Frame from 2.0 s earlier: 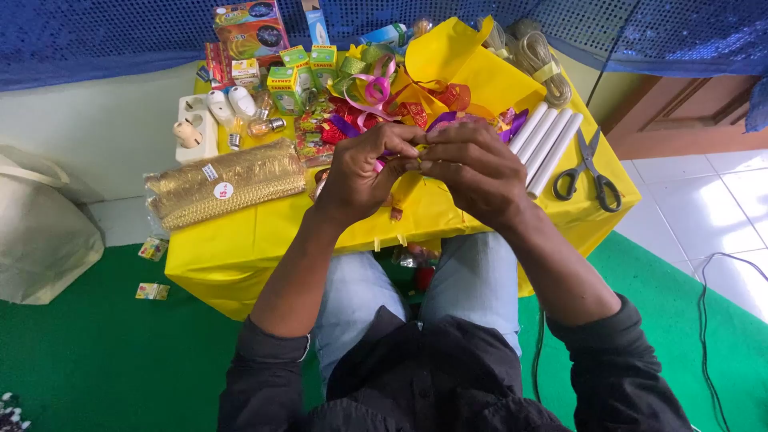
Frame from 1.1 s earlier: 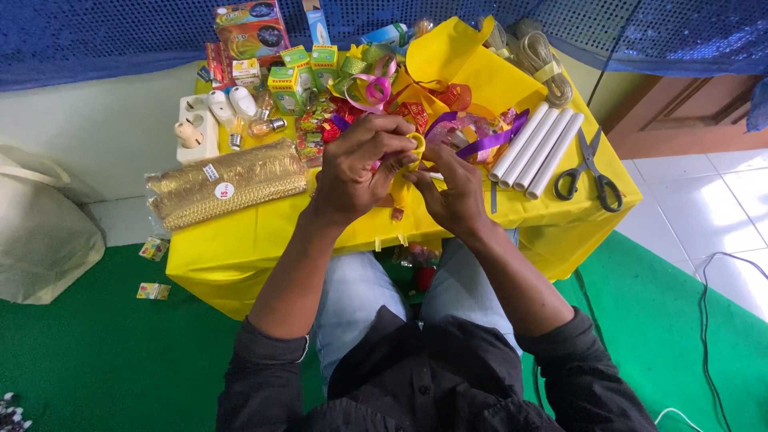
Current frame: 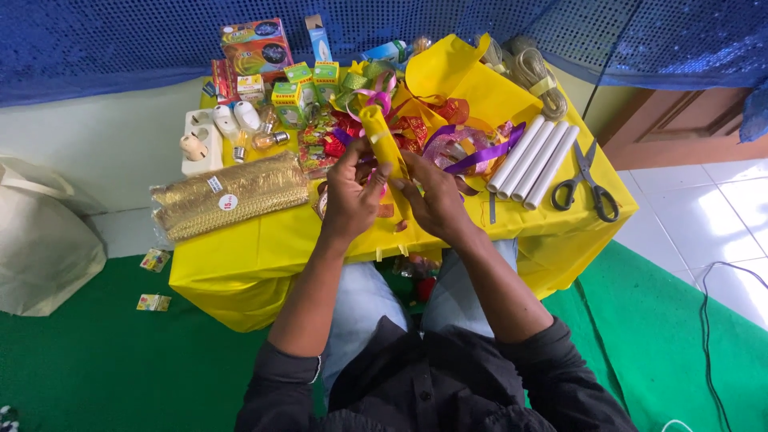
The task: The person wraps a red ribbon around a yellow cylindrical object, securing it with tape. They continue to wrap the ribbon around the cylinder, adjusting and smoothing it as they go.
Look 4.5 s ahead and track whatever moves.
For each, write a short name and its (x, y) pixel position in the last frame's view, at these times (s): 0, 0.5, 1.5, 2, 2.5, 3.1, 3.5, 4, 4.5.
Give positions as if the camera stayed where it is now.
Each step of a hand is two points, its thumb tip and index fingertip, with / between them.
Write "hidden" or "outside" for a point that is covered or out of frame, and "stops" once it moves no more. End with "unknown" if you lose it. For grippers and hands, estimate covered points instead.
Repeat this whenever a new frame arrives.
yellow paper-covered tube: (388, 156) (350, 170) (322, 207) (333, 210) (332, 212) (329, 210) (328, 211) (323, 211) (321, 204)
left hand: (393, 165)/(389, 145) (330, 163)/(321, 156) (380, 220)/(370, 208) (385, 219)/(374, 198) (389, 221)/(378, 200) (384, 219)/(369, 208) (390, 222)/(370, 207) stops
right hand: (396, 179)/(393, 156) (426, 200)/(420, 181) (407, 230)/(405, 211) (407, 227)/(404, 209) (407, 221)/(402, 215) (401, 225)/(399, 216) (403, 226)/(404, 211) (402, 228)/(405, 212) (396, 228)/(398, 216)

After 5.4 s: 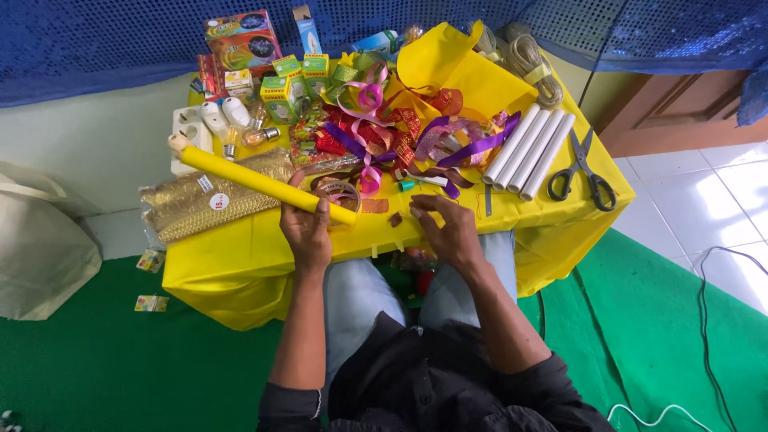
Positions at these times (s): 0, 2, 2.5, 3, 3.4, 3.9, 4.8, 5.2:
yellow paper-covered tube: (268, 185) (277, 180) (279, 182) (280, 181) (275, 181) (274, 154) (348, 110) (350, 115)
red ribbon with gold print: (408, 128) hidden hidden hidden (449, 80) (446, 94) (420, 117) (434, 119)
dark brown ribbon: (451, 175) hidden hidden hidden (401, 139) (407, 152) hidden hidden
left hand: (325, 201)/(304, 176) (334, 201)/(314, 179) (337, 204)/(317, 184) (336, 201)/(320, 185) (328, 201)/(315, 190) (319, 177)/(313, 167) (403, 160)/(386, 150) (398, 167)/(381, 165)

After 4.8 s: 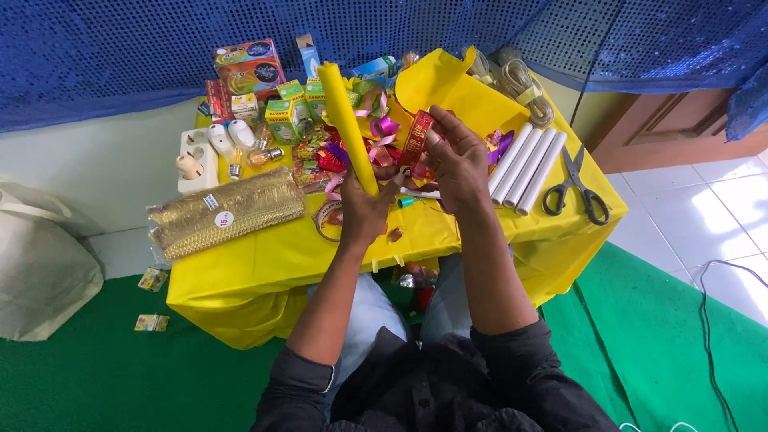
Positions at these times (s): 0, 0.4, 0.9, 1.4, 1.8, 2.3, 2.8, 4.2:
yellow paper-covered tube: (349, 130) (351, 134) (341, 140) (337, 153) (321, 184) (310, 207) (329, 210) (343, 212)
left hand: (402, 176)/(385, 167) (397, 183)/(380, 181) (389, 184)/(376, 182) (335, 170)/(360, 165) (331, 179)/(340, 179) (337, 185)/(326, 193) (357, 191)/(347, 194) (395, 230)/(384, 226)
right hand: (433, 135)/(436, 111) (415, 167)/(423, 138) (428, 169)/(437, 148) (456, 163)/(462, 144) (441, 173)/(442, 151) (425, 185)/(424, 160) (400, 203)/(399, 184) (409, 195)/(408, 185)

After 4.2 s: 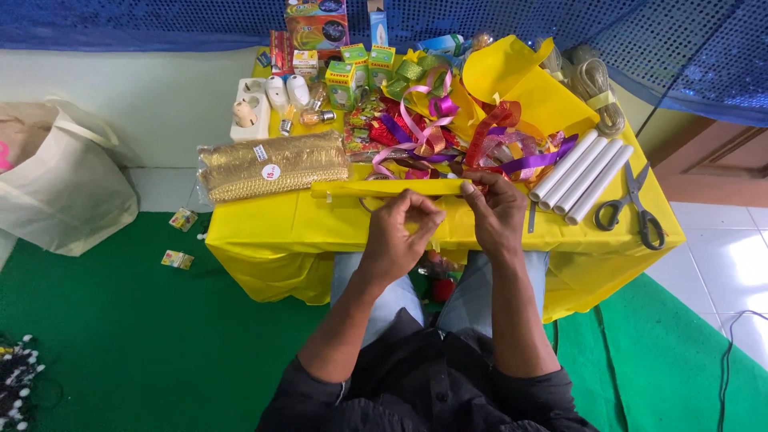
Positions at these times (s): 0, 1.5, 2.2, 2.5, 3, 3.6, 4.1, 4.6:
yellow paper-covered tube: (391, 188) (372, 209) (408, 167) (402, 164) (397, 157) (398, 156) (401, 161) (409, 161)
red ribbon with gold print: (482, 132) (486, 133) (485, 130) (493, 127) (503, 115) (438, 147) (436, 154) (443, 157)
small piece of clear tape: (436, 244) (445, 157) (432, 143) (425, 138) (435, 135) (417, 139) (418, 140) (426, 141)
left hand: (444, 216)/(432, 210) (435, 180)/(433, 169) (421, 166)/(420, 159) (414, 160)/(413, 158) (407, 155)/(405, 148) (413, 149)/(409, 143) (422, 156)/(410, 143) (427, 159)/(418, 145)
right hand: (462, 183)/(463, 173) (475, 181)/(481, 165) (465, 166)/(466, 164) (458, 150)/(459, 152) (460, 135)/(462, 136) (436, 147)/(442, 132) (431, 143)/(438, 140) (438, 143)/(443, 134)

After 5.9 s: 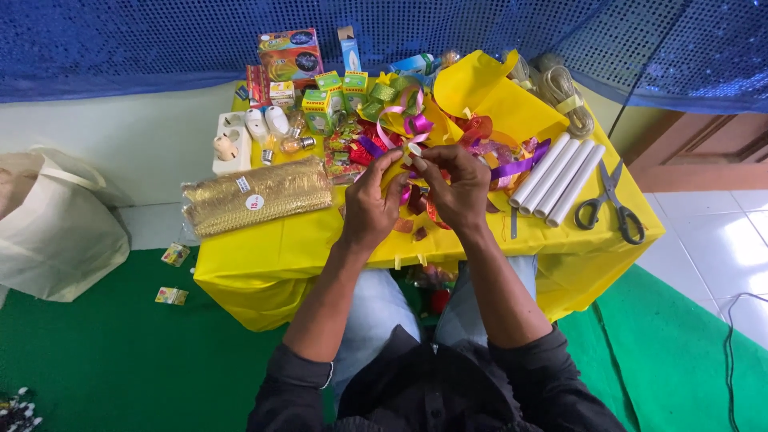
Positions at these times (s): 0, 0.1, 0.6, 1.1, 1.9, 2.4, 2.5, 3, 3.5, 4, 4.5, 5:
yellow paper-covered tube: (391, 179) (391, 178) (391, 182) (387, 176) (383, 181) (386, 173) (387, 171) (386, 179) (388, 174) (391, 174) (399, 185) (407, 177)
red ribbon with gold print: (432, 209) (432, 208) (412, 161) (407, 158) (405, 160) (407, 158) (407, 157) (410, 158) (416, 156) (417, 157) (424, 157) (429, 153)
left hand: (404, 174)/(399, 152) (403, 175)/(399, 153) (417, 187)/(407, 154) (394, 166)/(396, 142) (410, 182)/(391, 148) (392, 168)/(400, 141) (393, 168)/(403, 143) (407, 180)/(397, 159) (402, 171)/(395, 152) (401, 171)/(402, 159) (419, 180)/(416, 164) (412, 169)/(413, 154)
right hand: (413, 159)/(418, 150) (416, 159)/(420, 147) (421, 160)/(421, 152) (423, 158)/(425, 149) (419, 161)/(418, 158) (421, 161)/(422, 157) (421, 161)/(422, 157) (423, 159)/(423, 156) (423, 163)/(424, 162) (420, 167)/(421, 167) (428, 160)/(426, 161) (434, 159)/(429, 162)

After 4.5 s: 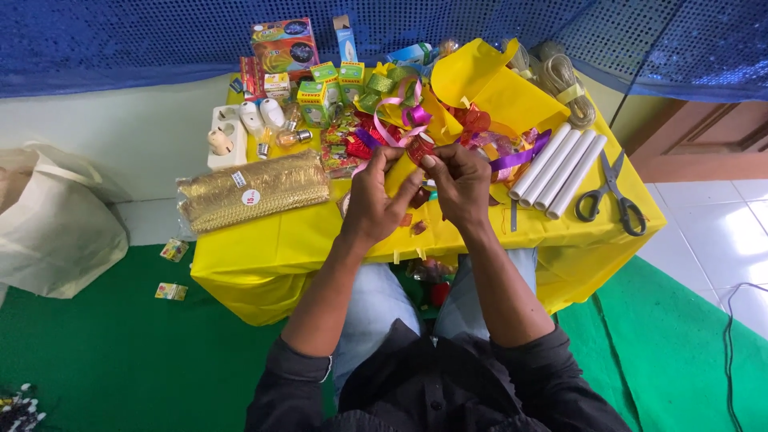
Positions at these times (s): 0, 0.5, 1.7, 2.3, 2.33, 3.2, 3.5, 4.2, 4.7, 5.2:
yellow paper-covered tube: (396, 178) (404, 169) (309, 141) (240, 155) (243, 156) (410, 242) (418, 242) (422, 231) (424, 243) (411, 227)
red ribbon with gold print: (421, 149) (426, 144) (357, 89) (350, 99) (350, 100) (418, 183) (428, 190) (436, 189) (431, 192) (422, 191)
left hand: (416, 173)/(413, 156) (409, 161)/(410, 146) (283, 74)/(295, 64) (161, 116)/(198, 112) (167, 118)/(202, 112) (416, 197)/(428, 193) (422, 197)/(426, 186) (429, 205)/(429, 185) (426, 210)/(419, 190) (421, 201)/(401, 182)
right hand: (425, 151)/(424, 153) (431, 150)/(426, 153) (445, 142)/(440, 136) (529, 118)/(536, 103) (537, 124)/(547, 99) (425, 194)/(420, 176) (436, 189)/(438, 184) (443, 184)/(446, 183) (446, 186)/(443, 183) (442, 193)/(434, 193)

